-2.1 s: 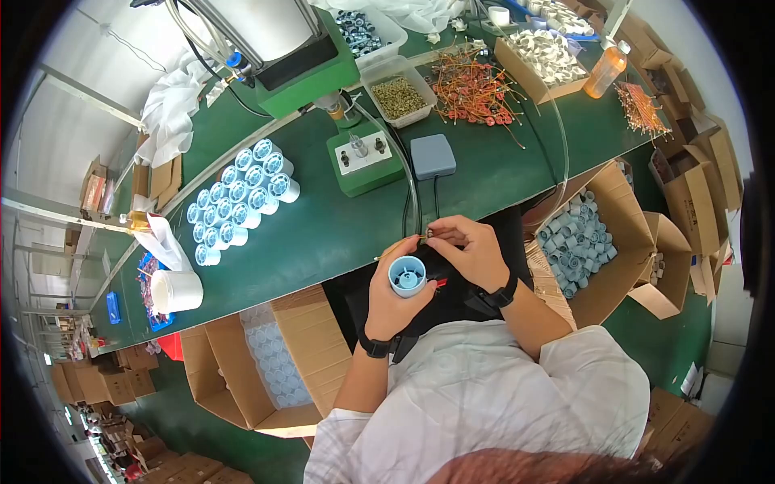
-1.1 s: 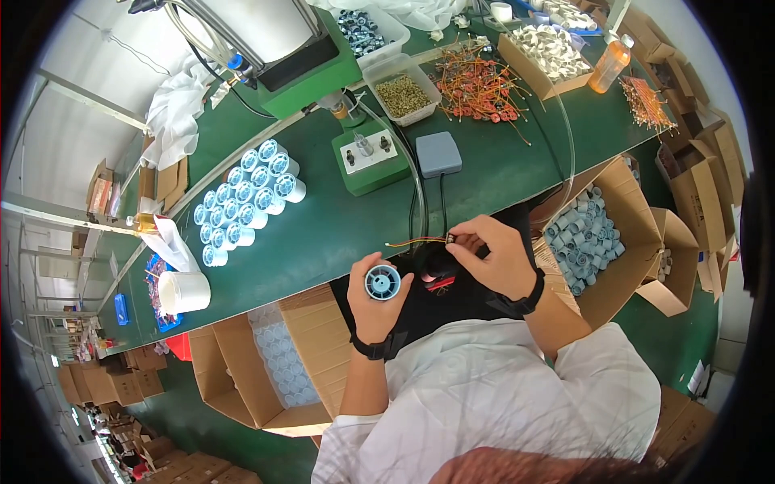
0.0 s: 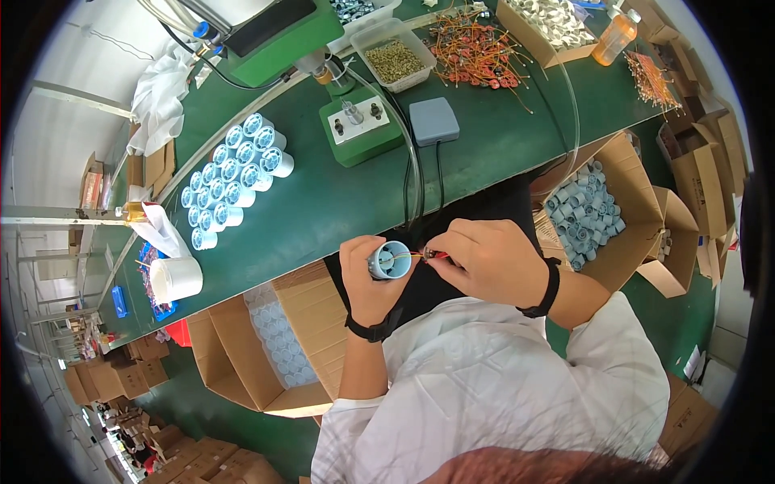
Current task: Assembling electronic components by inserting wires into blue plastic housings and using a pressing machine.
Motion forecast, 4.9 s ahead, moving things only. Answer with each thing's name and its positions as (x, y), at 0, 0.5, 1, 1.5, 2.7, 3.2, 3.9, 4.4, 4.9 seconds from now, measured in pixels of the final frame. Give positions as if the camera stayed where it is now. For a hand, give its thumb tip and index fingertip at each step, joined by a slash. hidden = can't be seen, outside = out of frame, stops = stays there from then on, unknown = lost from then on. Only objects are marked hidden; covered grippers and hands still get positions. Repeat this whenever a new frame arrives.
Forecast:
light blue plastic housing: (390, 260) (406, 267) (411, 268) (426, 259) (327, 95) (343, 102) stops
left hand: (413, 258)/(382, 241) (423, 261)/(401, 248) (423, 261)/(409, 251) (433, 268)/(422, 238) (316, 100)/(301, 95) (334, 151)/(308, 137) (324, 187)/(321, 181) (329, 180)/(328, 179) (331, 177)/(329, 174)
right hand: (438, 262)/(440, 252) (421, 274)/(422, 264) (422, 273)/(424, 266) (441, 256)/(439, 245) (472, 132)/(470, 135) (472, 131)/(468, 121) (425, 106)/(435, 72) (403, 59)/(406, 53) (403, 68)/(415, 59)

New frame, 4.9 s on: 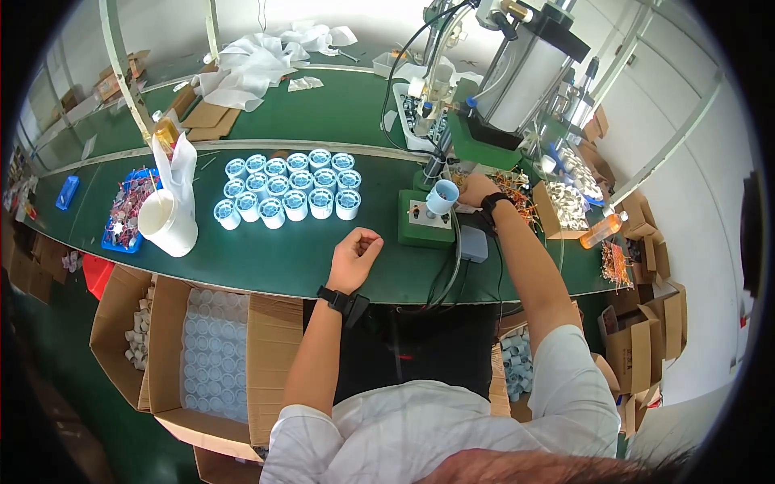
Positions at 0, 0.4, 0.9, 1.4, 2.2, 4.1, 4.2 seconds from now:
light blue plastic housing: (442, 196) (442, 196) (442, 196) (442, 196) (442, 196) (424, 198) (420, 201)
small brass fitting: hidden (452, 178) (444, 188) (444, 189) (439, 189) hidden hidden
left hand: (379, 242)/(377, 239) (379, 242)/(377, 241) (376, 238)/(376, 240) (375, 239)/(376, 240) (372, 240)/(372, 239) (428, 214)/(405, 185) (423, 215)/(401, 186)
right hand: (458, 196)/(468, 194) (455, 180)/(461, 182) (443, 191)/(447, 190) (444, 193)/(454, 193) (439, 196)/(451, 195) (488, 219)/(469, 197) (492, 224)/(475, 201)

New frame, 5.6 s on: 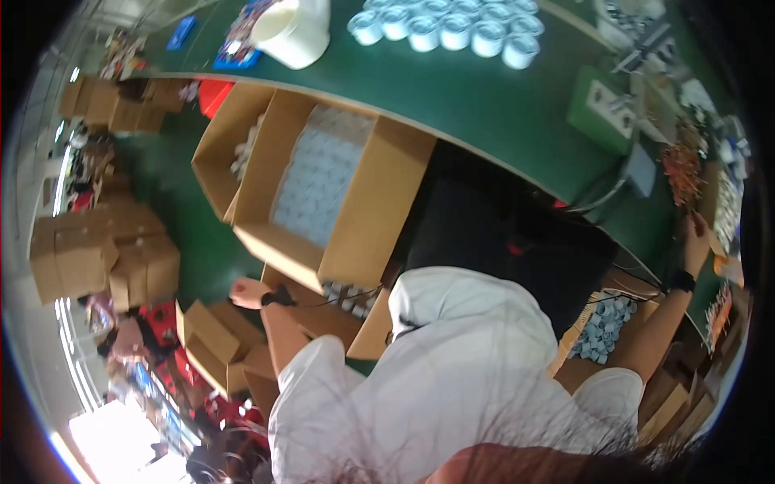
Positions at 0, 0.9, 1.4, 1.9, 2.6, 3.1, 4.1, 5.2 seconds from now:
light blue plastic housing: hidden (428, 56) (450, 81) (525, 179) (581, 215) (558, 200) (574, 239) (615, 138)
small component with orange wires: hidden (672, 227) (671, 232) (679, 227) (608, 206) (611, 223) (580, 241) hidden
left hand: (243, 272)/(244, 279) (431, 68)/(419, 56) (438, 82)/(444, 59) (525, 189)/(536, 162) (588, 243)/(595, 177) (561, 217)/(570, 183) (568, 239)/(587, 222) (600, 149)/(606, 114)
right hand: (691, 220)/(695, 214) (676, 242)/(684, 236) (676, 243)/(679, 235) (677, 242)/(679, 233) (610, 226)/(616, 219) (616, 248)/(622, 237) (577, 253)/(583, 248) (663, 222)/(658, 217)

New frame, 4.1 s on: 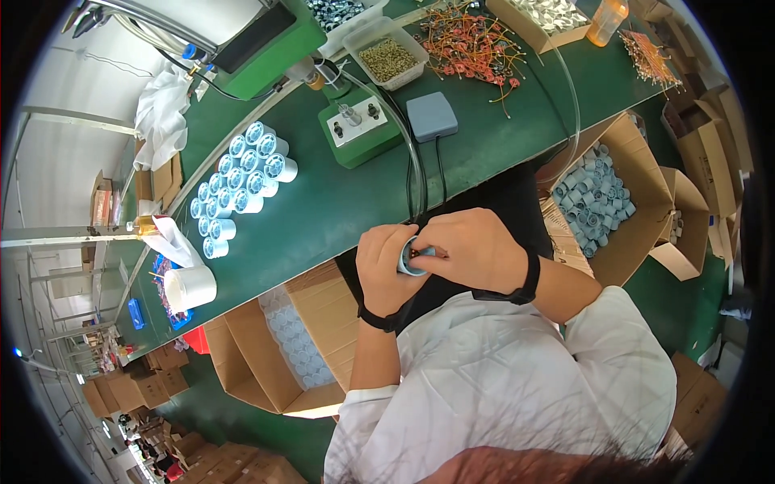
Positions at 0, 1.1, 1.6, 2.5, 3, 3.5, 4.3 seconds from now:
light blue plastic housing: (413, 257) (347, 167) (318, 101) (334, 103) stops
left hand: (424, 248)/(413, 230) (363, 176)/(335, 153) (299, 104)/(311, 103) (347, 113)/(308, 100) (308, 195)/(309, 189) (328, 193)/(326, 189) (328, 183)/(328, 181)
right hand: (422, 264)/(427, 251) (489, 115)/(484, 116) (484, 119)/(482, 122) (482, 120)/(483, 125) (434, 96)/(424, 73) (417, 105)/(415, 76) (400, 72)/(404, 64)

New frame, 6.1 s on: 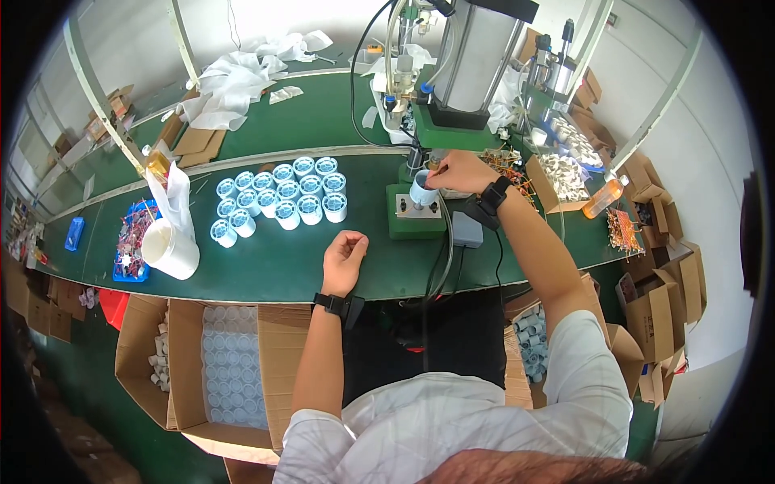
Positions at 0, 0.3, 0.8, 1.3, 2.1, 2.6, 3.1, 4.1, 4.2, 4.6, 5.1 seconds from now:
light blue plastic housing: (423, 188) (423, 188) (423, 188) (423, 188) (423, 188) (329, 230) (201, 468) hidden hidden hidden hidden
light blue plastic housing: (223, 234) (223, 234) (223, 234) (223, 234) (223, 234) (223, 234) (223, 234) (223, 234) (223, 234) (218, 241) (250, 269)
left hand: (365, 241)/(364, 240) (365, 241)/(365, 240) (363, 241)/(363, 239) (365, 245)/(365, 243) (405, 228)/(390, 208) (335, 233)/(323, 217) (219, 455)/(213, 459) (213, 317)/(195, 311) (233, 275)/(211, 262) (229, 245)/(204, 229) (240, 273)/(238, 257)
right hand: (426, 185)/(437, 182) (427, 181)/(438, 178) (426, 184)/(434, 180) (459, 200)/(451, 201) (463, 202)/(456, 188) (504, 215)/(490, 195) (527, 236)/(526, 221) (540, 245)/(538, 232) (540, 245)/(539, 232) (536, 250)/(537, 239) (531, 247)/(531, 238)

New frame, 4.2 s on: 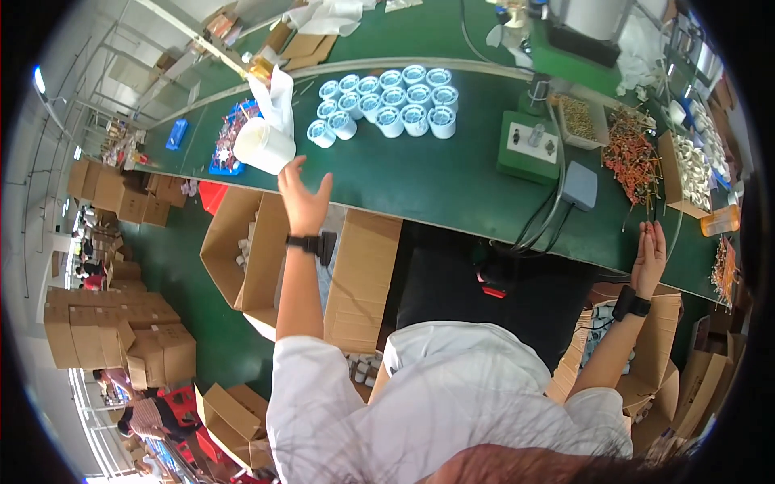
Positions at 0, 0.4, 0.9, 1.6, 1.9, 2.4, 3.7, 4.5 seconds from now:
light blue plastic housing: (321, 133) (316, 142) (336, 174) (496, 257) (489, 258) (507, 279) (484, 259) (502, 266)
small component with orange wires: (638, 218) (636, 228) (635, 221) (543, 257) (531, 251) (529, 248) (535, 260) (525, 284)
left hand: (323, 177)/(301, 163) (328, 146)/(303, 130) (323, 177)/(327, 160) (497, 285)/(521, 233) (500, 282)/(508, 226) (511, 307)/(530, 254) (492, 273)/(486, 236) (499, 274)/(506, 243)
right hand: (649, 237)/(653, 222) (643, 241)/(648, 229) (640, 235)/(643, 225) (554, 271)/(557, 259) (541, 267)/(546, 254) (541, 267)/(545, 253) (547, 280)/(552, 270) (535, 301)/(542, 292)

